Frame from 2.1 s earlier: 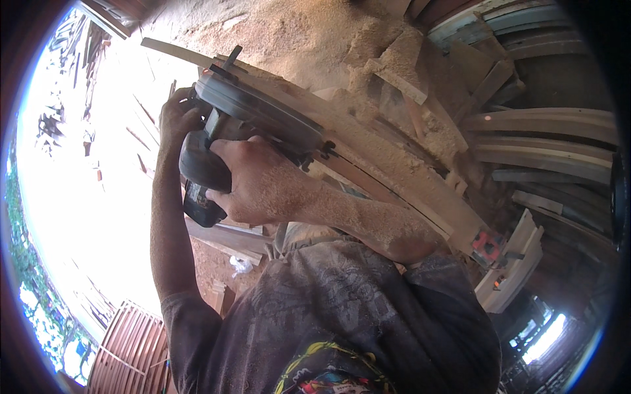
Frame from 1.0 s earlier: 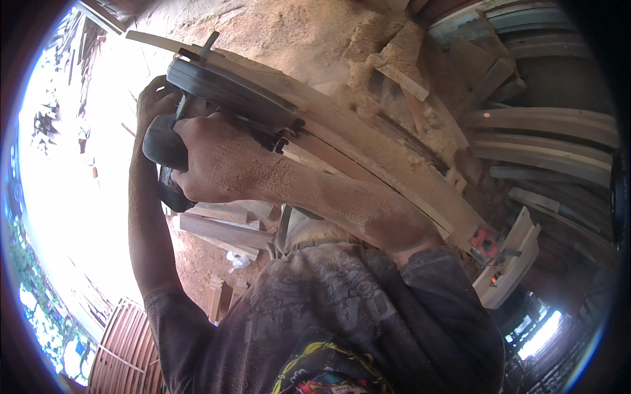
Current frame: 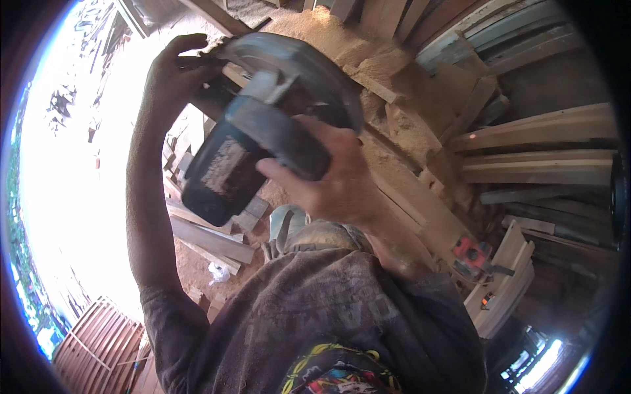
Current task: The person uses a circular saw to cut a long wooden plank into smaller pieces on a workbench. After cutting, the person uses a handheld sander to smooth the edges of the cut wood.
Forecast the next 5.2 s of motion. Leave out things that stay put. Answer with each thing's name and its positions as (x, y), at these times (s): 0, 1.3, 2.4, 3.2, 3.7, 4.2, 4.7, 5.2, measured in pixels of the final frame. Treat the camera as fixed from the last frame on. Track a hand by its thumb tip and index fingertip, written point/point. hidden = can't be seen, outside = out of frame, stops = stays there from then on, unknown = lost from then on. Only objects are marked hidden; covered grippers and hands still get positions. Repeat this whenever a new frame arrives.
teal circular saw with wooden guide: (271, 118) (495, 239) (472, 249) (470, 224) (476, 227) (441, 243) (429, 254) (427, 251)
long wooden plank: (380, 172) (424, 188) (365, 191) (348, 178) (348, 171) (374, 183) (380, 196) (380, 196)
left hand: (215, 67)/(206, 43) (361, 177)/(347, 129) (350, 219)/(335, 189) (385, 223)/(397, 209) (361, 189)/(376, 165) (334, 169)/(349, 132) (484, 247)/(484, 217) (470, 232)/(471, 214)
right hand: (266, 167)/(270, 144) (491, 257)/(496, 243) (482, 266)/(488, 252) (481, 239)/(485, 230) (482, 242)/(486, 231) (449, 262)/(448, 245) (431, 271)/(432, 252) (428, 272)/(432, 259)

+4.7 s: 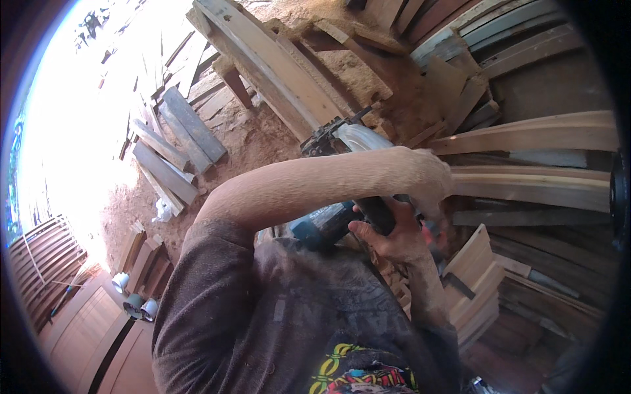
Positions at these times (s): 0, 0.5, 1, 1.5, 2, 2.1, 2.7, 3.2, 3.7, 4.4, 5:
teal circular saw with wooden guide: (353, 202) (352, 200) (350, 183) (347, 180) (343, 178) (343, 178) (336, 172) (330, 166) (325, 161) (319, 155) (311, 147)
left hand: (430, 218)/(438, 190) (415, 198)/(421, 182) (362, 118)/(349, 98) (356, 113)/(326, 111) (353, 109)/(322, 112) (351, 108)/(322, 114) (346, 105)/(316, 111) (339, 99)/(313, 107) (332, 95)/(308, 101) (327, 86)/(301, 97) (324, 79)/(298, 93)
right hand: (351, 224)/(358, 203) (349, 226)/(358, 213) (345, 222)/(353, 209) (345, 219)/(352, 208) (343, 216)/(344, 198) (342, 216)/(344, 196) (333, 208)/(342, 198) (327, 205)/(333, 186) (321, 196)/(329, 185) (312, 187)/(320, 176) (307, 180)/(316, 171)

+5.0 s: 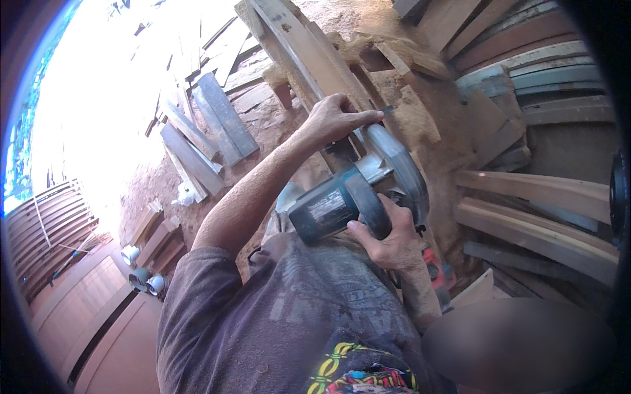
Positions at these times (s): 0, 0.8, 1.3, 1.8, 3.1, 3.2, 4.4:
teal circular saw with wooden guide: (359, 187) (354, 178) (350, 170) (347, 162) (335, 148) (334, 147) (325, 131)
left hand: (382, 117)/(350, 120) (375, 108)/(342, 110) (369, 102)/(339, 104) (365, 95)/(336, 102) (320, 104)/(321, 86) (319, 103)/(320, 85) (304, 89)/(302, 69)
right hand: (352, 223)/(361, 215) (346, 212)/(356, 204) (341, 204)/(351, 196) (337, 195)/(345, 185) (322, 180)/(327, 164) (321, 180)/(325, 164) (311, 162)/(318, 149)

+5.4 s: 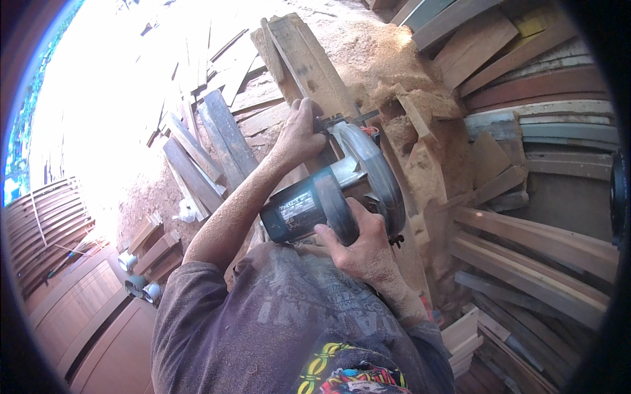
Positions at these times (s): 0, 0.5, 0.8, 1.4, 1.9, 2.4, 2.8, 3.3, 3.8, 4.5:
teal circular saw with wooden guide: (335, 189) (331, 181) (329, 177) (325, 170) (322, 164) (320, 160) (318, 154) (314, 148) (312, 141) (308, 132)
left hand: (317, 134)/(315, 113) (313, 128)/(311, 105) (311, 124)/(309, 102) (307, 119)/(305, 95) (305, 114)/(303, 92) (304, 110)/(301, 89) (301, 105)/(299, 85) (299, 100)/(295, 81) (295, 95)/(293, 76) (294, 89)/(290, 70)
right hand: (323, 227)/(330, 214) (318, 219)/(326, 207) (316, 213)/(322, 202) (308, 209)/(320, 193) (307, 200)/(315, 187) (305, 194)/(312, 180) (302, 188)/(309, 174) (297, 181)/(303, 166) (293, 174)/(301, 157) (290, 162)/(296, 148)

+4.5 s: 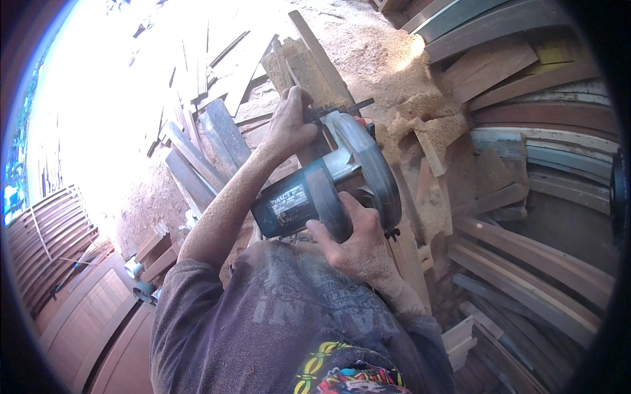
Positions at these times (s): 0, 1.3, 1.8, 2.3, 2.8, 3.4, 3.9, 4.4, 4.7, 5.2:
teal circular saw with wooden guide: (328, 182) (319, 162) (313, 152) (310, 141) (304, 134) (285, 107) (278, 99) (270, 88) (264, 77) (281, 84)
left hand: (310, 125)/(305, 102) (301, 107)/(297, 84) (294, 100)/(293, 74) (289, 92)/(288, 62) (289, 83)/(288, 61) (270, 64)/(272, 47) (268, 58)/(265, 40) (266, 49)/(259, 32) (261, 43)/(258, 27) (253, 24)/(251, 4)
right hand: (316, 224)/(320, 207) (302, 202)/(311, 185) (295, 188)/(304, 171) (287, 176)/(295, 159) (280, 164)/(288, 143) (255, 137)/(267, 117) (247, 127)/(258, 110) (242, 111)/(254, 99) (237, 101)/(248, 87) (248, 127)/(256, 107)

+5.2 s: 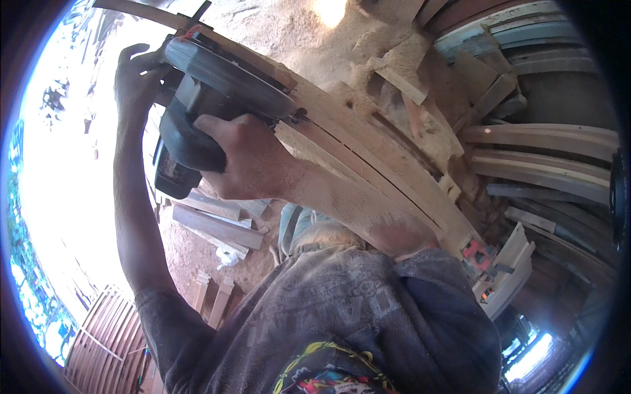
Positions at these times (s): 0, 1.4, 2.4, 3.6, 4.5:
teal circular saw with wooden guide: (207, 106) (400, 203) (421, 209) (385, 169) (390, 164)
left hand: (164, 68)/(153, 53) (330, 238)/(315, 224) (438, 218)/(447, 217) (419, 214)/(423, 206) (435, 214)/(454, 197)
right hand: (202, 161)/(198, 140) (397, 223)/(396, 202) (449, 188)/(444, 180) (357, 126)/(354, 120) (432, 204)/(429, 193)

